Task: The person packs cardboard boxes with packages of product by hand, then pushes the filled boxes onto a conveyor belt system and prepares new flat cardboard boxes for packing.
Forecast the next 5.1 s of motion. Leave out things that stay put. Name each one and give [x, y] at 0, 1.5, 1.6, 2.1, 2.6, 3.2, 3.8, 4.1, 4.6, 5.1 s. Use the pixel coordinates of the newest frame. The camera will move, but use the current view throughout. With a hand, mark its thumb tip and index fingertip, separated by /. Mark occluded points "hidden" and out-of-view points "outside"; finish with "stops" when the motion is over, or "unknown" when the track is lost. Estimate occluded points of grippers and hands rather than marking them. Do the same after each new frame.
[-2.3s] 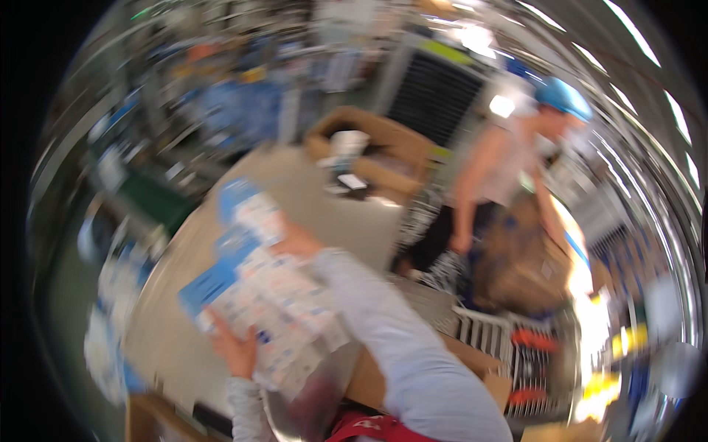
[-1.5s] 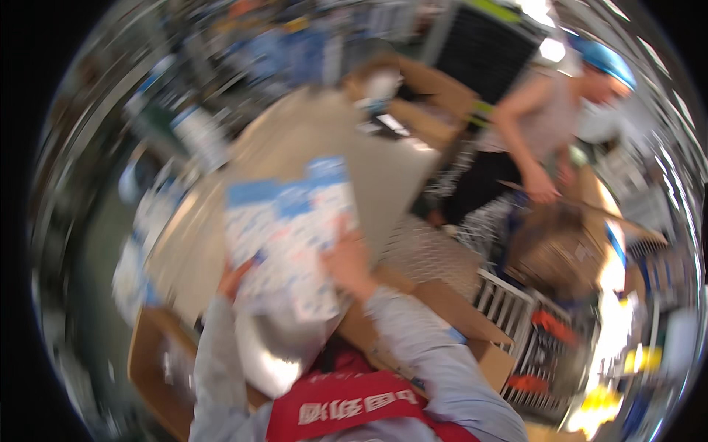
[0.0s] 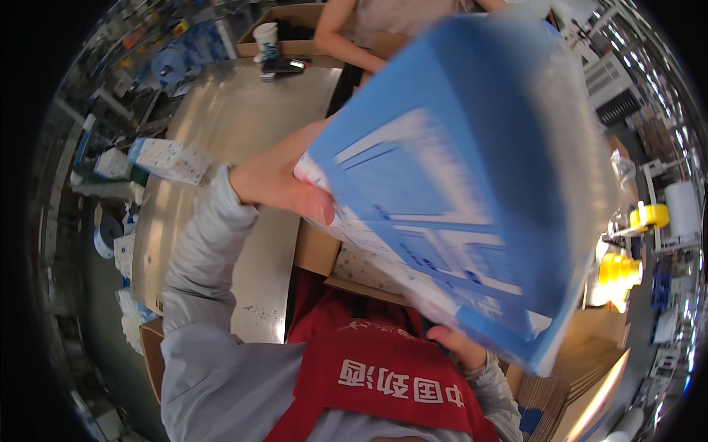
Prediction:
bunch of three blue and white tissue packs: [454, 199] [399, 246] [400, 240] [400, 240] [477, 205] hidden hidden hidden hidden hidden
brown cardboard box with blue stripe: [354, 265] [354, 265] [431, 238] [469, 219] [517, 207] [518, 216] [545, 214] stops
brown cardboard box with blue stripe: [597, 398] [597, 398] [597, 398] [597, 398] [597, 398] [597, 398] [597, 398] [597, 398] [647, 383] [467, 267]
left hand: [331, 228]/[378, 127] [346, 254]/[339, 232] [319, 250]/[307, 222] [357, 260]/[356, 255] [462, 235]/[443, 193] [478, 209]/[456, 204] [461, 267]/[465, 254] [418, 270]/[424, 259] [403, 241]/[405, 234] [364, 209]/[312, 189]
right hand: [444, 319]/[438, 301] [411, 264]/[415, 236] [446, 249]/[459, 225] [497, 244]/[498, 250] [518, 202]/[527, 186] [521, 222]/[528, 208] [542, 272]/[549, 264] [558, 383]/[592, 390] [622, 407]/[632, 407] [593, 306]/[575, 303]

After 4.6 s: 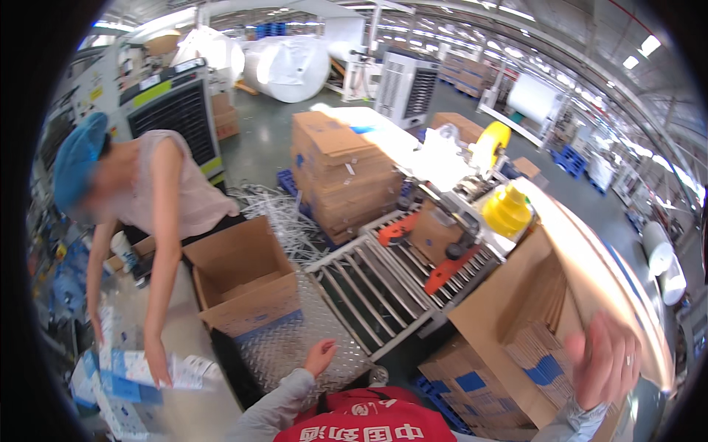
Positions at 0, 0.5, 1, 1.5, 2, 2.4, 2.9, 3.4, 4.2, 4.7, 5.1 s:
brown cardboard box with blue stripe: [597, 282] [374, 337] [363, 323] [365, 321] [361, 323] [372, 331] [368, 352] [301, 363] [345, 340] [326, 336] [303, 352]
left hand: [335, 348]/[335, 342] [269, 344]/[233, 348] [293, 330]/[236, 341] [287, 334]/[244, 358] [298, 368]/[253, 351] [354, 386]/[325, 350] [383, 406]/[368, 425] [249, 374]/[228, 357] [306, 357]/[286, 348] [283, 353]/[252, 339] [259, 388]/[254, 379]
right hand: [581, 331]/[600, 316] [515, 273]/[497, 287] [411, 285]/[406, 272] [417, 315]/[408, 308] [414, 298]/[406, 278] [377, 337]/[373, 307] [385, 344]/[385, 324] [372, 339]/[374, 342] [345, 383]/[327, 366] [387, 323]/[394, 325] [373, 337]/[379, 341]

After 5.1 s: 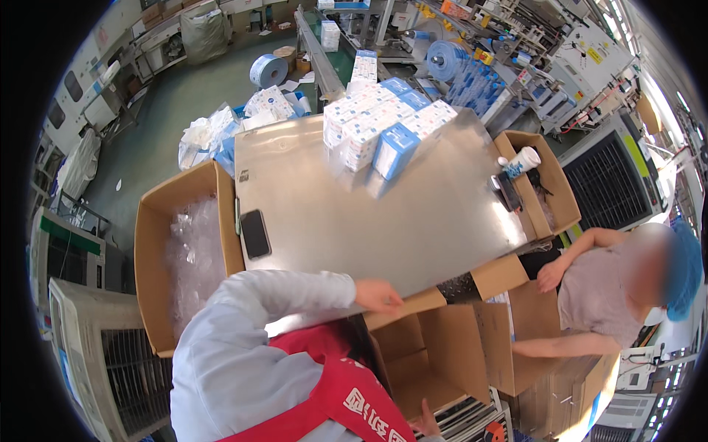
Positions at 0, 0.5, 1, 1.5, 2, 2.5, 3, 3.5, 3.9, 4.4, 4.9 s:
blue and white tissue pack: [345, 116] [345, 116] [343, 169] [345, 207] [381, 371] stops
blue and white tissue pack: [413, 138] [413, 138] [417, 156] [460, 258] [485, 381] [394, 365] [402, 369] stops
blue and white tissue pack: [382, 127] [382, 127] [382, 127] [382, 127] [382, 127] [380, 152] [354, 175] [367, 228] [456, 370] [426, 363] [422, 366]
small clear plastic piece: hidden hidden hidden hidden hidden hidden hidden [195, 258] [186, 234] hidden hidden
left hand: [393, 317]/[401, 305] [401, 145]/[393, 120] [314, 217]/[320, 169] [322, 242]/[307, 181] [365, 367]/[398, 376] [373, 183]/[375, 149] [335, 204]/[347, 170] [208, 273]/[205, 260] [200, 245]/[197, 243] [402, 395]/[413, 380] [382, 414]/[383, 399]
right hand: [422, 403]/[415, 405] [434, 180]/[445, 176] [395, 201]/[403, 171] [447, 285]/[506, 250] [451, 421]/[496, 415] [392, 371]/[407, 357] [399, 252]/[416, 218] [376, 254]/[398, 206] [428, 396]/[454, 386] [411, 376]/[426, 360] [403, 388]/[422, 384]

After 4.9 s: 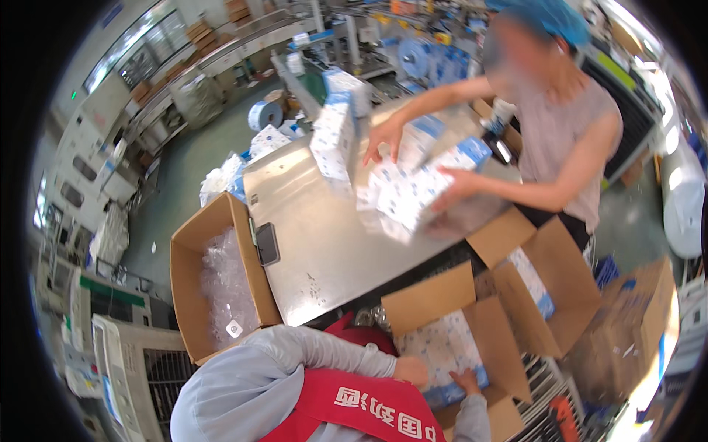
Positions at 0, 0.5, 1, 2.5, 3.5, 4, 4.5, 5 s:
bunch of three blue and white tissue packs: hidden hidden hidden [349, 103] [340, 180] [357, 240] [356, 230] [535, 331]
left hand: [412, 395]/[412, 379] [307, 212]/[324, 190] unknown
right hand: [446, 375]/[468, 369] [436, 346]/[447, 340] [434, 370]/[451, 358] [408, 230]/[409, 218] [373, 188]/[386, 150] [398, 235]/[400, 247] [387, 250]/[393, 244] [406, 393]/[452, 376]

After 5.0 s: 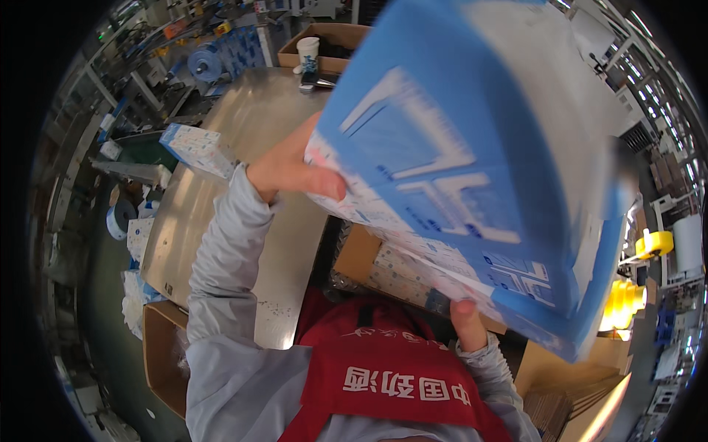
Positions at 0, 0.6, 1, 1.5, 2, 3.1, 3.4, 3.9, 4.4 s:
brown cardboard box with blue stripe: [404, 276] [404, 276] [404, 276] [404, 276] [404, 276] [458, 269] [471, 256] [511, 248] [506, 247]
bunch of three blue and white tissue packs: [465, 182] [448, 261] [430, 266] [435, 264] [435, 272] [445, 270] [459, 260] [491, 242] hidden
left hand: [323, 209]/[358, 149] [426, 284]/[443, 238] [408, 307]/[401, 293] [407, 289]/[395, 278] [442, 259]/[454, 232] [398, 255]/[396, 225] [400, 266]/[390, 261] [459, 270]/[453, 222] [442, 243]/[427, 237]
right hand: [417, 314]/[434, 271] [499, 307]/[503, 296] [439, 262]/[443, 220] [452, 267]/[460, 232] [463, 282]/[480, 256] [508, 279]/[519, 267] [518, 274]/[518, 279] [520, 238]/[526, 221] [513, 250]/[525, 244]

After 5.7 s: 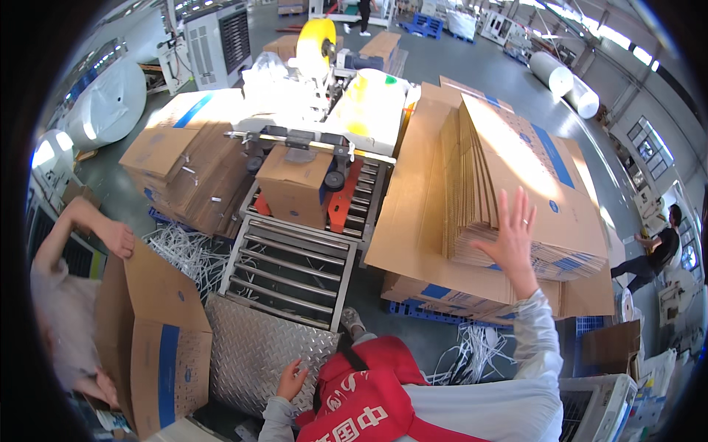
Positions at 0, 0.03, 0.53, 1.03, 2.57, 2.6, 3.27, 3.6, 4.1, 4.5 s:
brown cardboard box with blue stripe: [531, 177] [535, 181] outside [258, 399] [273, 363] [273, 361] [286, 385] [250, 413] [256, 411] [266, 372]
left hand: [307, 371]/[300, 359] [306, 371]/[299, 360] [277, 382]/[286, 371] [226, 430]/outside [293, 432]/[246, 410] [296, 424]/[249, 407] [282, 384]/[257, 381] [227, 420]/[208, 418] [244, 435]/[248, 422] [256, 408]/[240, 413]
right hand: [487, 231]/[497, 202] [501, 233]/[511, 206] outside [327, 253]/[325, 256] [293, 308]/[285, 282] [296, 325]/[284, 295] [292, 326]/[290, 316] [265, 310]/[263, 301] [304, 349]/[288, 341] [294, 402]/[268, 395]

